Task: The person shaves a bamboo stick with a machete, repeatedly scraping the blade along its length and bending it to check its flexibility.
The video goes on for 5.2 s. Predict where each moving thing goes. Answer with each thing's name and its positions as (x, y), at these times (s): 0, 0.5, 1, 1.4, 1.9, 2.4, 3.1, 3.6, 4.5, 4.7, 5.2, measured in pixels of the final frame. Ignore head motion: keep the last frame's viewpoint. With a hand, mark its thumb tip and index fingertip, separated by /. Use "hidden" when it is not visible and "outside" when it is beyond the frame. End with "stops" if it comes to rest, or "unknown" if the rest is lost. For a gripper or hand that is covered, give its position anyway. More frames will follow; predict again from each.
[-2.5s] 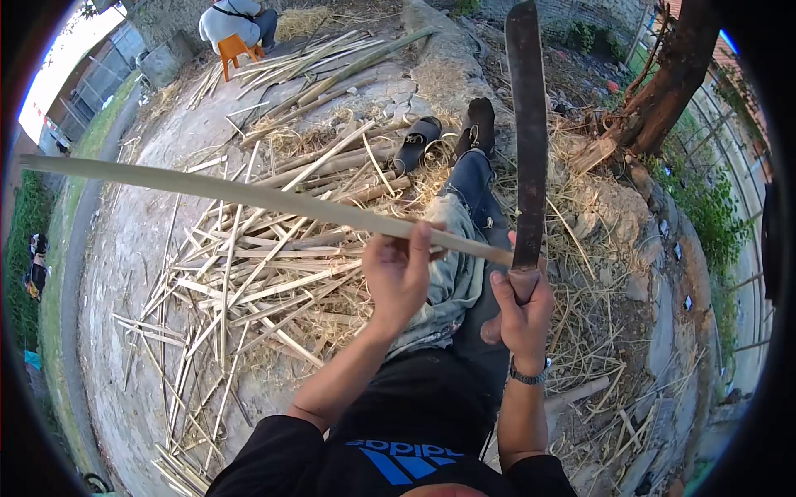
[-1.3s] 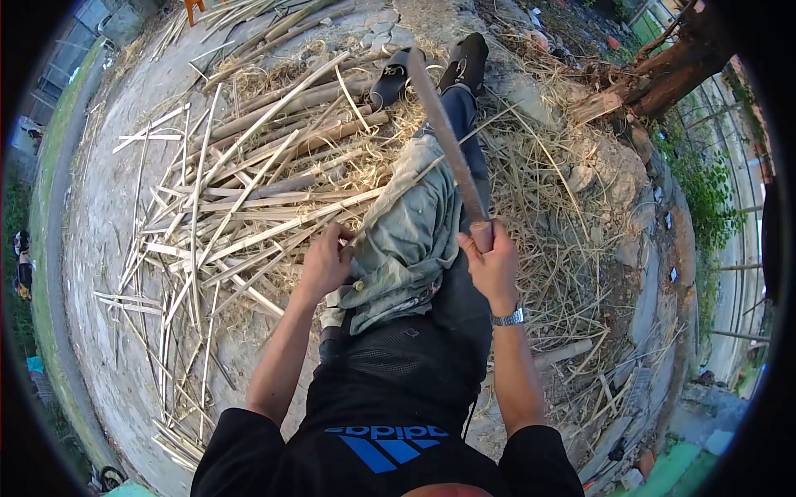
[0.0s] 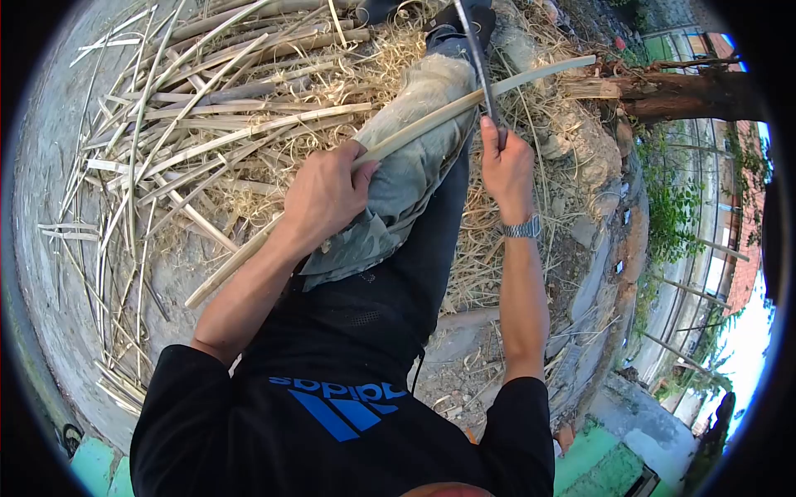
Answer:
dark-bladed machete: (480, 68) (500, 56) (438, 62) (424, 70) (454, 59) (505, 47) (405, 95) (494, 63) (535, 196) (524, 161) (422, 96)
long flat bamboo strip: (392, 144) (398, 141) (407, 139) (404, 142) (403, 148) (413, 139) (403, 137) (375, 144) (402, 132) (418, 127) (414, 139)
left hand: (370, 162)/(359, 157) (353, 171)/(343, 169) (351, 175)/(343, 175) (350, 180)/(342, 179) (354, 185)/(344, 184) (350, 182)/(340, 179) (297, 197)/(289, 196) (263, 214)/(255, 211) (286, 193)/(274, 214) (320, 167)/(305, 197) (352, 173)/(335, 203)
right hand: (479, 118)/(491, 147) (503, 115)/(506, 146) (463, 130)/(473, 158) (461, 131)/(473, 162) (464, 124)/(478, 153) (502, 100)/(500, 134) (450, 162)/(463, 175) (506, 126)/(510, 153) (505, 201)/(496, 215) (491, 192)/(489, 207) (439, 166)/(448, 182)

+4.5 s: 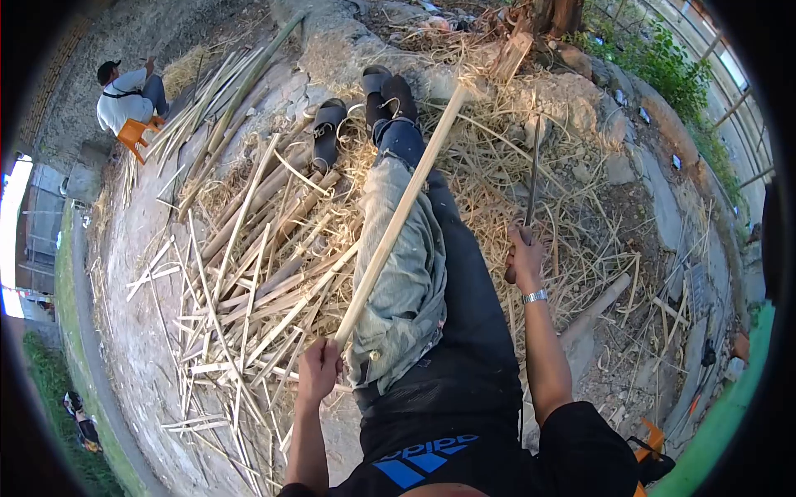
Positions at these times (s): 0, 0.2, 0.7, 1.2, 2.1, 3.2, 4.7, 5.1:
dark-bladed machete: (531, 199) (483, 191) (366, 221) (405, 136) (402, 148) (395, 176) (394, 143) (515, 116)
long flat bamboo strip: (386, 246) (390, 236) (391, 249) (395, 246) (368, 288) (355, 280) (339, 294) (335, 308)
left hand: (333, 338)/(336, 354) (343, 310)/(346, 334) (363, 303)/(367, 327) (360, 320)/(368, 339) (323, 369)/(323, 390) (298, 367)/(301, 388) (283, 379)/(285, 397) (286, 398)/(289, 414)
right hand: (511, 224)/(515, 241) (476, 239)/(486, 249) (414, 257)/(438, 258) (426, 196)/(455, 207) (435, 183)/(462, 198) (452, 233)/(471, 241) (438, 186)/(461, 195) (519, 144)/(525, 177)

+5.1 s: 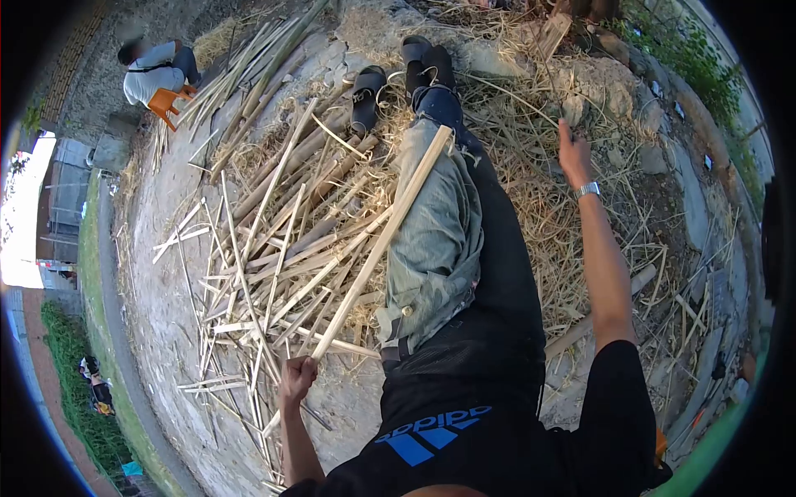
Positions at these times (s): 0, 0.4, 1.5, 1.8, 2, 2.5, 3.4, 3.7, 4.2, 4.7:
dark-bladed machete: (555, 89) (505, 88) (513, 117) (492, 126) (507, 122) (505, 118) (513, 122) (449, 138) (458, 148) (516, 120)
long flat bamboo strip: (368, 266) (371, 254) (376, 244) (361, 243) (369, 237) (370, 232) (397, 200) (409, 197) (417, 192) (408, 194)
left hand: (310, 355)/(311, 372) (304, 335)/(303, 353) (307, 313)/(299, 329) (297, 299)/(286, 309) (299, 293)/(290, 301) (301, 288)/(295, 298) (338, 245)/(327, 261) (347, 246)/(332, 256) (338, 253)/(321, 271) (351, 236)/(332, 252)
right hand: (558, 117)/(563, 150) (487, 144)/(514, 156) (521, 157)/(527, 173) (514, 167)/(521, 172) (524, 155)/(533, 178) (509, 147)/(521, 169) (506, 152)/(515, 177) (479, 179)/(493, 194) (482, 178)/(497, 197) (517, 146)/(520, 171)

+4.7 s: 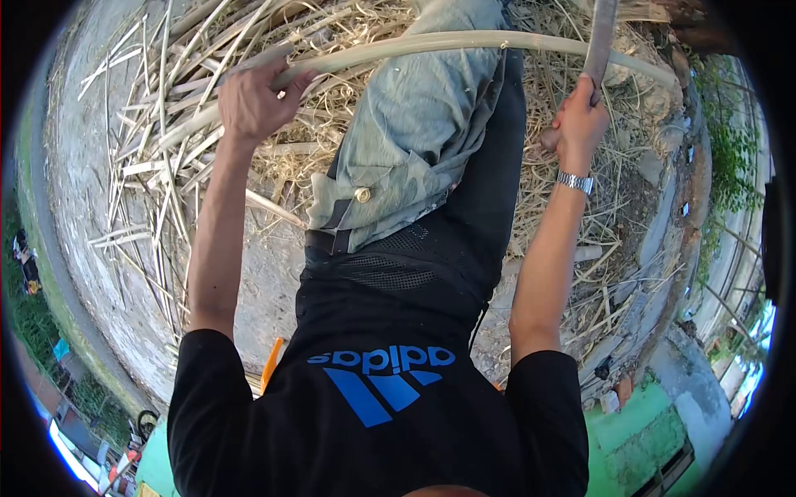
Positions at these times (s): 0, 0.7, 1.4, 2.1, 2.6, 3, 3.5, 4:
dark-bladed machete: (599, 50) (581, 74) (575, 64) (605, 74) (681, 88) (661, 4) (561, 22) outside
long flat bamboo strip: (423, 42) (447, 43) (479, 43) (495, 37) outside hidden (410, 47) (435, 54)
left hand: (317, 68)/(280, 85) (351, 51)/(303, 71) (405, 44)/(356, 55) (396, 44)/(349, 60) outside outside (251, 62)/(248, 38) (264, 74)/(257, 77)
right hand: (583, 72)/(568, 96) (571, 88)/(564, 115) (563, 83)/(552, 107) (590, 87)/(575, 113) (631, 106)/(608, 138) (606, 48)/(591, 51) (578, 120)/(589, 130) (600, 90)/(614, 99)

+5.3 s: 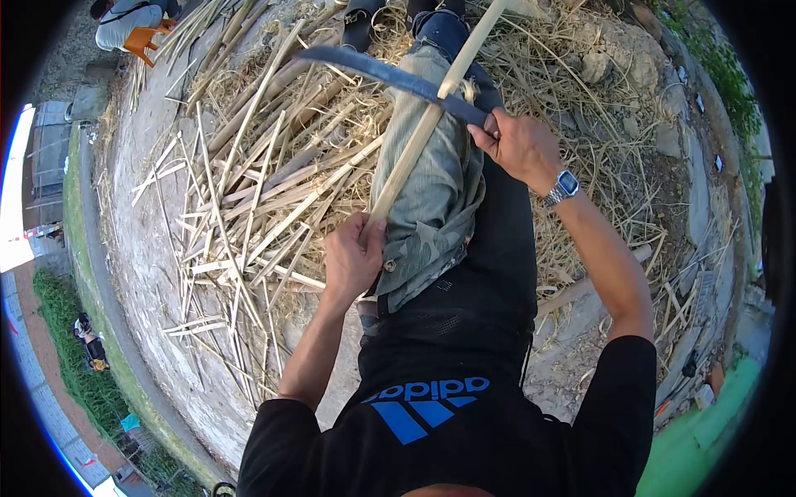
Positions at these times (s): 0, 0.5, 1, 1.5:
dark-bladed machete: (404, 81) (390, 92) (384, 125) (581, 29)
long flat bamboo strip: (417, 143) (409, 123) (410, 128) (381, 138)
left hand: (376, 218)/(373, 227) (360, 225)/(356, 234) (331, 257)/(327, 261) (283, 277)/(283, 284)
right hand: (469, 126)/(495, 131) (448, 140)/(473, 141) (462, 155)/(491, 152) (587, 56)/(581, 100)

